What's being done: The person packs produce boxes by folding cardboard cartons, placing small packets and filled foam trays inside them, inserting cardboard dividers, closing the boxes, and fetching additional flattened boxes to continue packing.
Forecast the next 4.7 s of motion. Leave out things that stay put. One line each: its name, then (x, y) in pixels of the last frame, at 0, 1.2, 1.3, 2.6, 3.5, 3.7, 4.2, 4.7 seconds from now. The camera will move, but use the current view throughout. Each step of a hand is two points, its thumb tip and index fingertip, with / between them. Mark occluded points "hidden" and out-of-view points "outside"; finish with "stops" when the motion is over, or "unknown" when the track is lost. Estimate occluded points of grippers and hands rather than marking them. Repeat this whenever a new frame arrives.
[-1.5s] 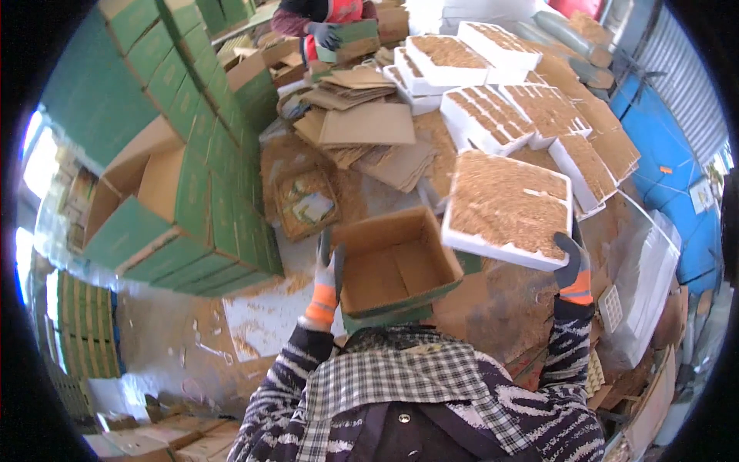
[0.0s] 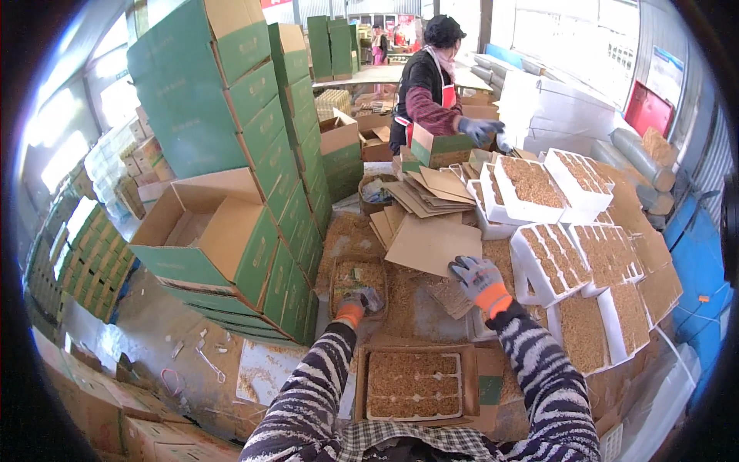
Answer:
green cardboard carton: (418, 387) (418, 387) (418, 387) (414, 377) (176, 221) (189, 203) stops
green cardboard carton: (490, 387) (490, 387) (490, 387) (490, 387) (490, 387) (490, 387) (422, 393) (407, 372)
cardboard divider sheet: (433, 245) (396, 420) (396, 420) (396, 420) hidden hidden hidden hidden
small printed packets: (367, 298) (404, 362) (405, 361) (425, 383) hidden hidden hidden hidden
left hand: (361, 298)/(358, 292) (395, 370)/(402, 373) (396, 368)/(399, 371) (388, 371)/(377, 356) (173, 255)/(167, 241) (212, 303)/(177, 296) (400, 373)/(400, 342) (392, 354)/(394, 334)
right hand: (463, 280)/(455, 269) (421, 366)/(423, 352) (425, 364)/(427, 353) (450, 381)/(457, 360) (254, 218)/(255, 197) (359, 279)/(367, 252) (418, 402)/(434, 372) (465, 389)/(468, 376)

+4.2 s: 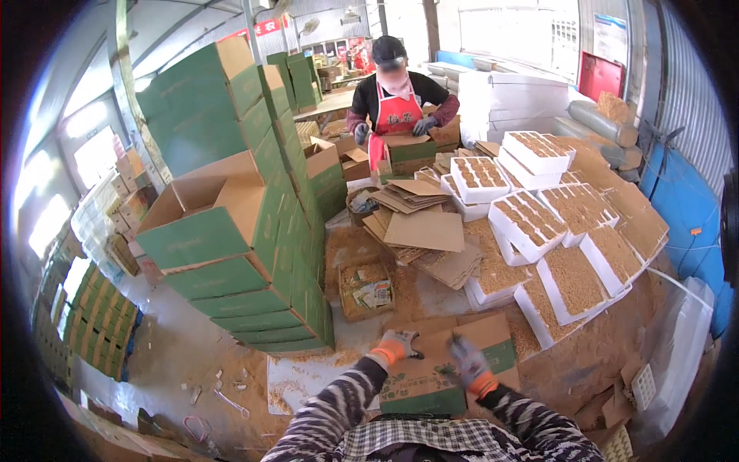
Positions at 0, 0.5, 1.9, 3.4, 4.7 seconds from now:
green cardboard carton: (445, 364) (427, 337) (438, 342) (446, 351) (442, 359)
filled white foam tray: (574, 280) (574, 280) (574, 280) (444, 353) (441, 370)
left hand: (420, 354)/(413, 327) (409, 329)/(407, 312) (414, 396)/(426, 377) (402, 353)/(388, 327) (382, 302)/(375, 291)
right hand: (443, 376)/(451, 344) (482, 345)/(481, 330) (507, 353)/(511, 345) (485, 357)/(482, 339) (455, 244)/(447, 232)

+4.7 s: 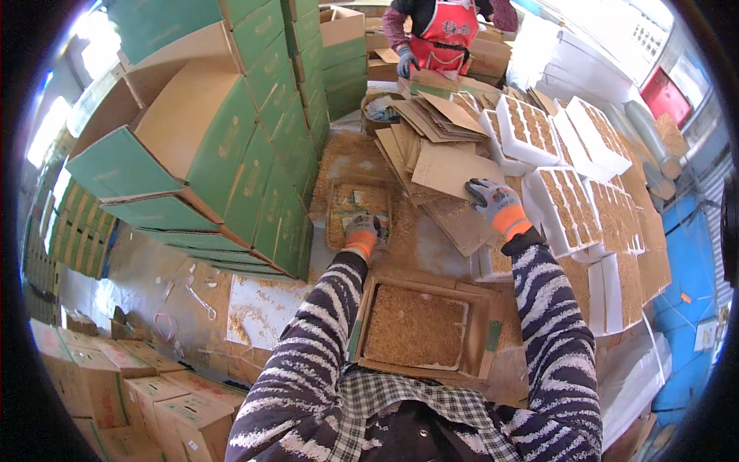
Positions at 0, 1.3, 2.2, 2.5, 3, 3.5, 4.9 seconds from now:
green cardboard carton: (421, 327) (417, 318) (135, 70) (132, 82) stops
green cardboard carton: (497, 337) (497, 337) (497, 337) (497, 337) (420, 331) (444, 322) (402, 276)
cardboard divider sheet: (456, 172) (420, 312) hidden hidden hidden hidden hidden
small printed packets: (363, 222) (414, 329) hidden hidden hidden hidden hidden
left hand: (374, 233)/(368, 217) (393, 325)/(375, 291) (134, 163)/(124, 141) (160, 218)/(106, 220) (397, 312)/(397, 279) (412, 315)/(413, 293) (399, 319)/(405, 296)
right hand: (479, 200)/(474, 181) (449, 333)/(458, 313) (210, 46)/(227, 32) (313, 148)/(321, 116) (399, 362)/(400, 336) (465, 342)/(476, 326) (424, 334)/(418, 323)

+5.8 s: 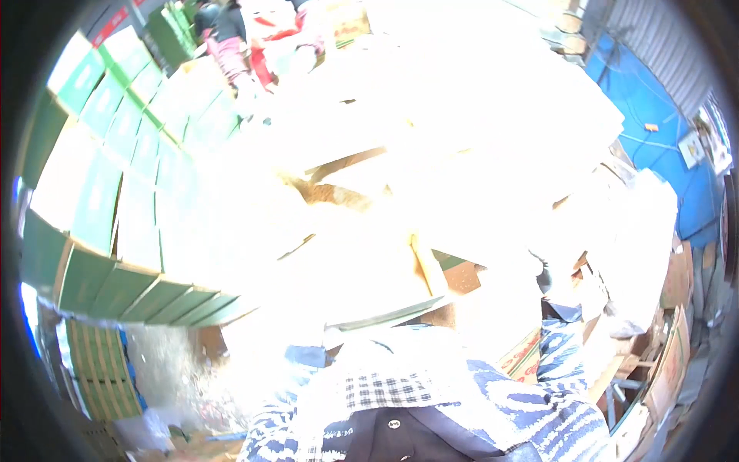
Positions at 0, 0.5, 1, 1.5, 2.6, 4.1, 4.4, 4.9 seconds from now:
green cardboard carton: (364, 271) (393, 286) (393, 286) (393, 286) (382, 276) hidden hidden hidden
filled white foam tray: (479, 214) (373, 272) (378, 281) (378, 281) hidden hidden hidden hidden
cardboard divider sheet: (338, 137) (338, 137) (338, 137) (338, 143) (379, 280) hidden hidden hidden
small printed packets: hidden hidden hidden (293, 224) (364, 291) hidden hidden hidden
left hand: (318, 281)/(314, 263) (334, 280)/(315, 252) (330, 279)/(312, 256) (296, 233)/(287, 227) (329, 280)/(318, 259) (50, 282)/(47, 269) (55, 245)/(59, 226) (44, 275)/(53, 246)
right hand: (530, 255)/(543, 224) (414, 267)/(423, 225) (372, 227)/(360, 207) (383, 142)/(366, 137) (447, 259)/(443, 233) unknown

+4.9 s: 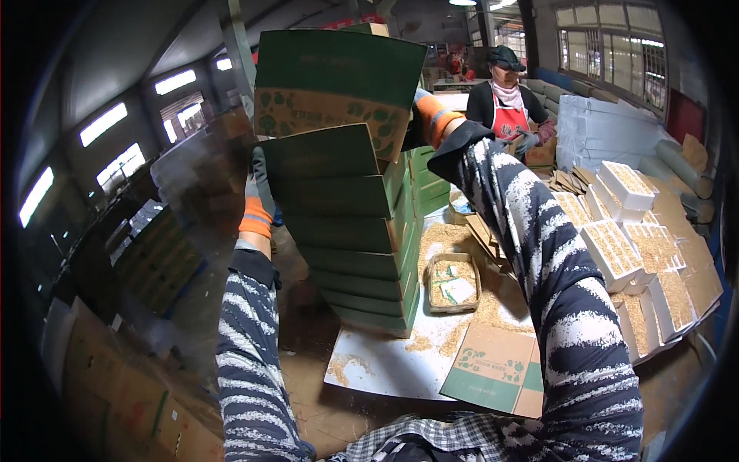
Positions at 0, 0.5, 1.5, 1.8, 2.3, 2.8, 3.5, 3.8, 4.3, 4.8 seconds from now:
green cardboard carton: (335, 92) (348, 99) (459, 64) stops
green cardboard carton: (497, 370) (497, 370) (558, 341) (552, 343) (544, 358) (559, 335) (535, 359) (520, 366) stops
filled white foam tray: (612, 252) (612, 252) (612, 252) (612, 252) (612, 252) (612, 252) (629, 265) (627, 291) (536, 353) (515, 378)
left hand: (267, 148)/(292, 143) (283, 151)/(275, 156) (509, 339)/(506, 323) (500, 327)/(500, 314) (503, 359)/(518, 354) (482, 326)/(485, 315) (524, 357)/(532, 348) (491, 346)/(488, 328) (500, 345)/(494, 323) (486, 356)/(482, 330)
right hand: (410, 78)/(396, 94) (411, 100)/(406, 110) (563, 354)/(574, 334) (557, 371)/(564, 359) (541, 370)/(556, 342) (563, 360)/(572, 339) (652, 293)/(650, 296) (643, 316)/(646, 307) (565, 362)/(583, 330) (534, 363)/(535, 358)

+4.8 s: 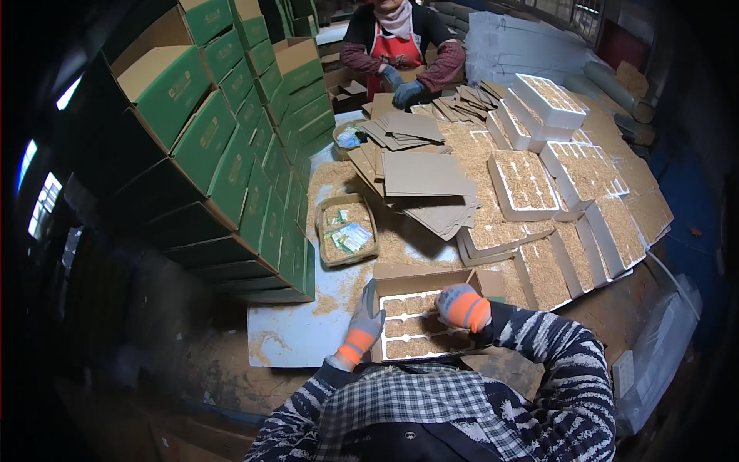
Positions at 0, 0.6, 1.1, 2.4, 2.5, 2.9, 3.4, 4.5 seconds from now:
green cardboard carton: (427, 318) (427, 318) (427, 318) (384, 26) outside (99, 57) (107, 51) hidden
green cardboard carton: (493, 289) (493, 289) (493, 289) (493, 289) (493, 289) (493, 289) (493, 289) (446, 303)
cardboard divider sheet: (424, 174) (424, 180) (435, 312) (400, 39) outside hidden hidden hidden
small printed packets: hidden (353, 238) (367, 245) (374, 63) hidden hidden hidden hidden
left hand: (384, 310)/(370, 282) (356, 245)/(349, 241) (369, 258)/(367, 253) (106, 171)/(89, 135) (61, 143)/(45, 140) (77, 147)/(83, 137) (100, 156)/(93, 154) (406, 299)/(401, 282)
right hand: (443, 307)/(443, 299) (456, 192)/(442, 186) (457, 339)/(448, 336) (474, 96)/(475, 63) outside (153, 1)/(166, 15) (208, 48)/(213, 43) (471, 310)/(475, 291)

